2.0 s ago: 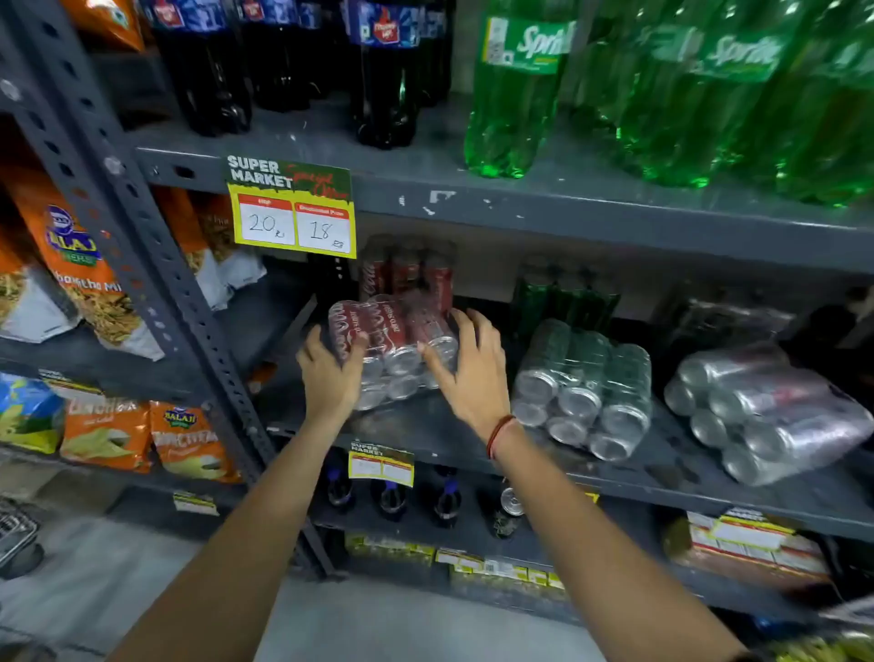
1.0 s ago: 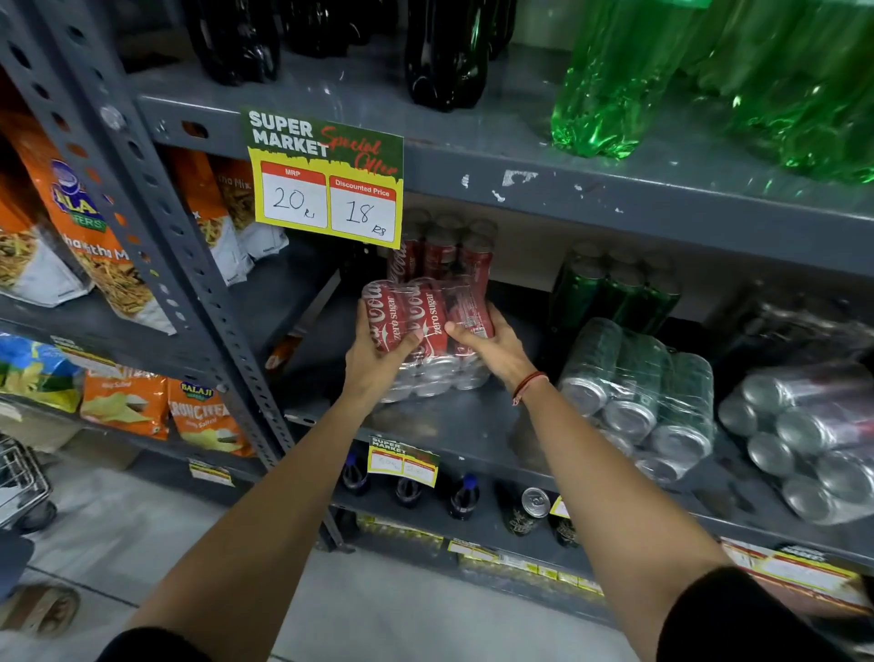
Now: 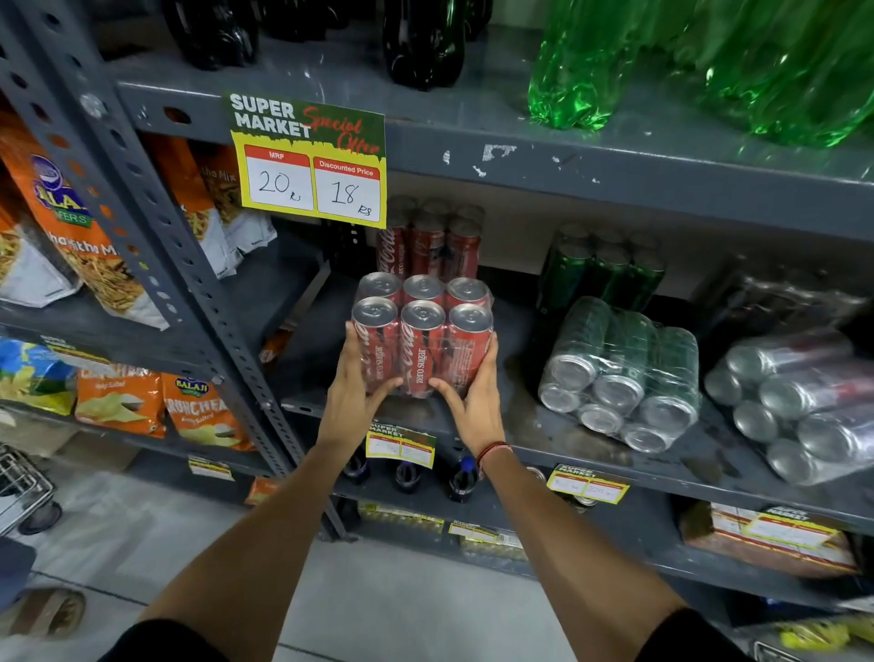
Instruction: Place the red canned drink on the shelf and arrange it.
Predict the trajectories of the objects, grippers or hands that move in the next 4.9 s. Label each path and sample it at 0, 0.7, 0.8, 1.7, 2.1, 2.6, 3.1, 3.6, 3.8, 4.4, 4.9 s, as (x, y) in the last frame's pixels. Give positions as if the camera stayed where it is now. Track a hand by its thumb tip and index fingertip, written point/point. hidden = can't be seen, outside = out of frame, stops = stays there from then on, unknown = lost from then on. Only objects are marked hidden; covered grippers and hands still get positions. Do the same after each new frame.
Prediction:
red Coca-Cola can six-pack: (422, 334) (423, 343) (421, 341) (434, 343) (434, 343) (429, 340) (430, 334) (415, 326) (408, 323) (401, 320) (395, 318)
left hand: (403, 375)/(347, 316) (438, 356)/(382, 331) (450, 349)/(391, 326) (631, 315)/(586, 278) (530, 316)/(505, 291) (422, 336)/(365, 322) (399, 290)/(384, 267) (410, 328)/(376, 307) (437, 344)/(394, 325) (383, 320)/(369, 303) (345, 287)/(369, 273)
right hand: (429, 376)/(491, 329) (476, 276)/(497, 259) (464, 285)/(478, 271) (700, 330)/(713, 334) (594, 302)/(607, 291) (460, 309)/(471, 290) (462, 340)/(475, 324) (439, 284)/(457, 262) (394, 282)/(409, 258) (421, 296)/(439, 270) (390, 334)/(438, 305)

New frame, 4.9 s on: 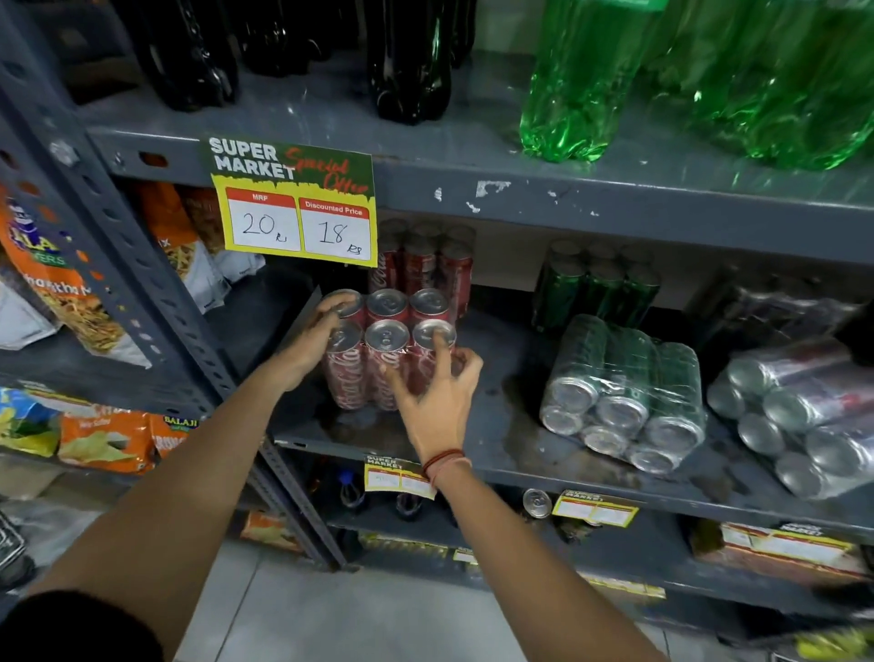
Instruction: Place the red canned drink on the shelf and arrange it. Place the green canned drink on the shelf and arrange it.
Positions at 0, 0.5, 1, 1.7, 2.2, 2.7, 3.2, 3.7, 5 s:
green can six-pack: (624, 392) (624, 392) (626, 393) (627, 379) (623, 397) (619, 389) (636, 395) (628, 392) (640, 384)
left hand: (337, 317)/(361, 301) (387, 297)/(380, 287) (635, 349)/(598, 312) (629, 361)/(579, 308) (615, 422)/(571, 352) (590, 438)/(564, 382) (628, 370)/(590, 330) (627, 373)/(590, 335) (680, 405)/(608, 364)
right hand: (385, 365)/(433, 332) (486, 345)/(518, 329) (677, 364)/(728, 352) (649, 371)/(702, 340) (636, 424)/(728, 381) (637, 438)/(717, 399) (687, 342)/(710, 313) (662, 375)/(677, 355) (662, 348)/(671, 338)

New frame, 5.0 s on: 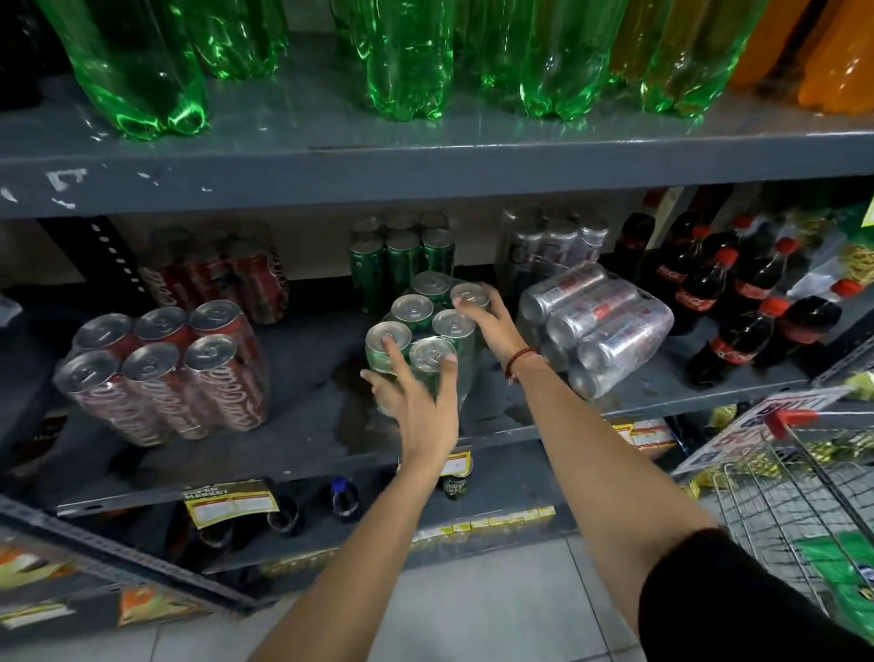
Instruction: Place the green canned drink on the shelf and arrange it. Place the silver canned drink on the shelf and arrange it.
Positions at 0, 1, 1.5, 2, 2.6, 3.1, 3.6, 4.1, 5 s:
green can six-pack: (429, 341) (400, 346) stops
left hand: (451, 352)/(391, 331) (353, 322)/(365, 294) (567, 262)/(521, 231) (610, 281)/(555, 272) (597, 282)/(560, 255) (592, 340)/(532, 287) (599, 351)/(543, 305) (665, 385)/(574, 306) (600, 361)/(556, 283)
right hand: (444, 304)/(464, 291) (419, 333)/(473, 327) (606, 287)/(653, 274) (641, 304)/(661, 330) (643, 297)/(674, 299) (625, 343)/(661, 298) (660, 319)/(691, 278) (641, 316)/(642, 288) (642, 306)/(667, 284)

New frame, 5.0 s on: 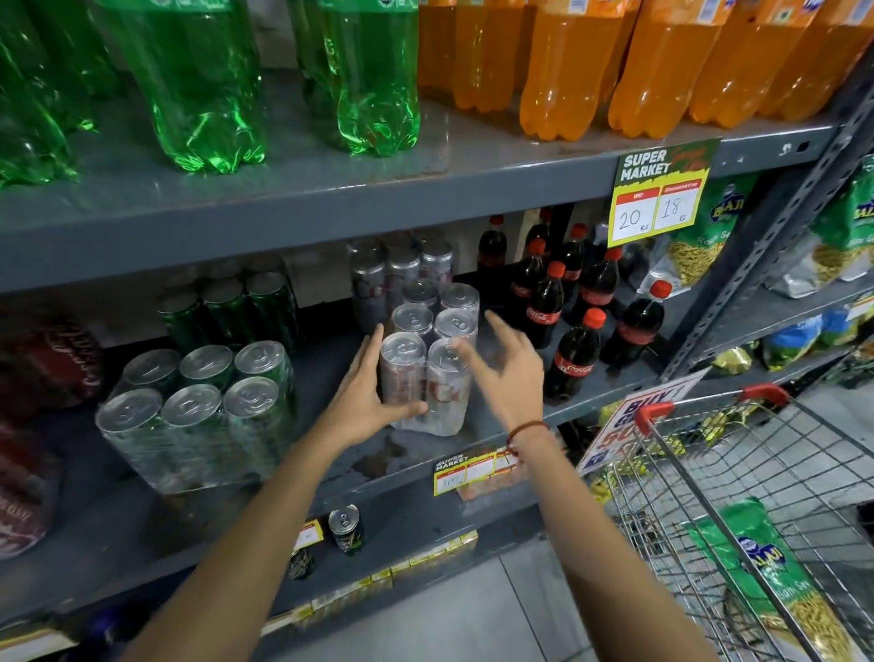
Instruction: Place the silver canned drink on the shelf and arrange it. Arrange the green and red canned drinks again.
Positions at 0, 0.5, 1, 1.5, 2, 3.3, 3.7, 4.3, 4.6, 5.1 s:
green can six-pack: (201, 415) (201, 415) (201, 415) (201, 415) (201, 415) (201, 415) (201, 415) (201, 415) (206, 421) (228, 446)
silver Diet Coke can six-pack: (429, 358) (427, 353) (420, 353) (428, 354) (429, 353) (452, 376) (456, 376) (469, 375) stops
left hand: (428, 402)/(379, 322) (483, 365)/(410, 338) (422, 382)/(387, 325) (425, 390)/(367, 318) (420, 407)/(360, 335) (435, 440)/(378, 361) (436, 441)/(376, 363) (151, 414)/(87, 367) (185, 453)/(128, 385) (200, 498)/(142, 420)
right hand: (453, 340)/(486, 311) (434, 317)/(443, 290) (436, 328)/(467, 304) (451, 353)/(494, 307) (465, 390)/(482, 317) (488, 418)/(505, 341) (481, 422)/(514, 335) (223, 455)/(276, 344) (232, 458)/(269, 361) (268, 473)/(285, 374)

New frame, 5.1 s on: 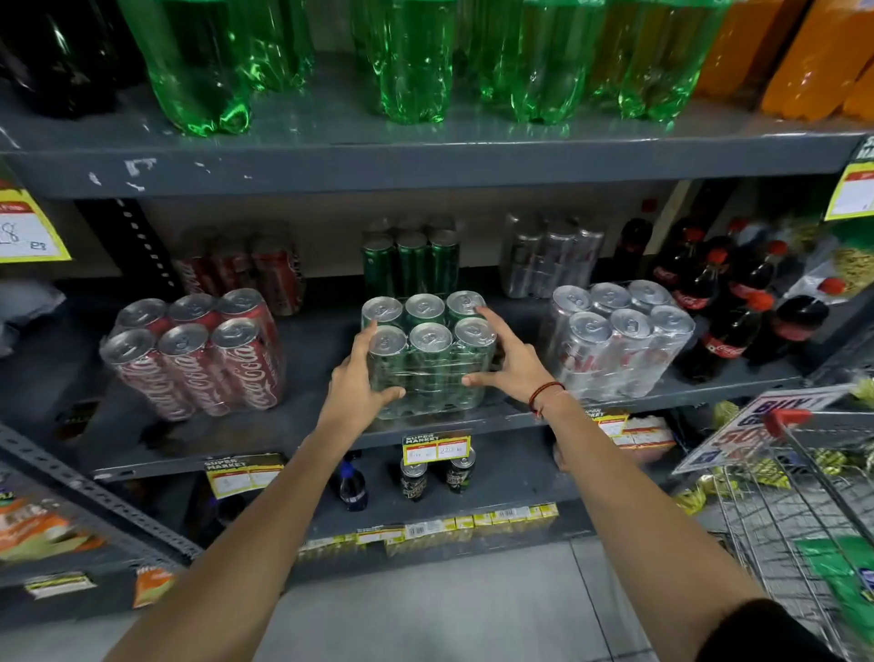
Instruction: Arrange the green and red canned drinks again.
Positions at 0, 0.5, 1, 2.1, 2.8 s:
red Coca-Cola can six-pack: (195, 354) (195, 354) (195, 354) (261, 361) (261, 369)
left hand: (406, 390)/(372, 322) (408, 394)/(374, 327) (365, 360)/(316, 299) (180, 398)/(121, 329) (175, 420)/(123, 350)
right hand: (458, 381)/(475, 307) (464, 388)/(481, 314) (412, 351)/(459, 276) (248, 387)/(254, 322) (241, 406)/(250, 338)

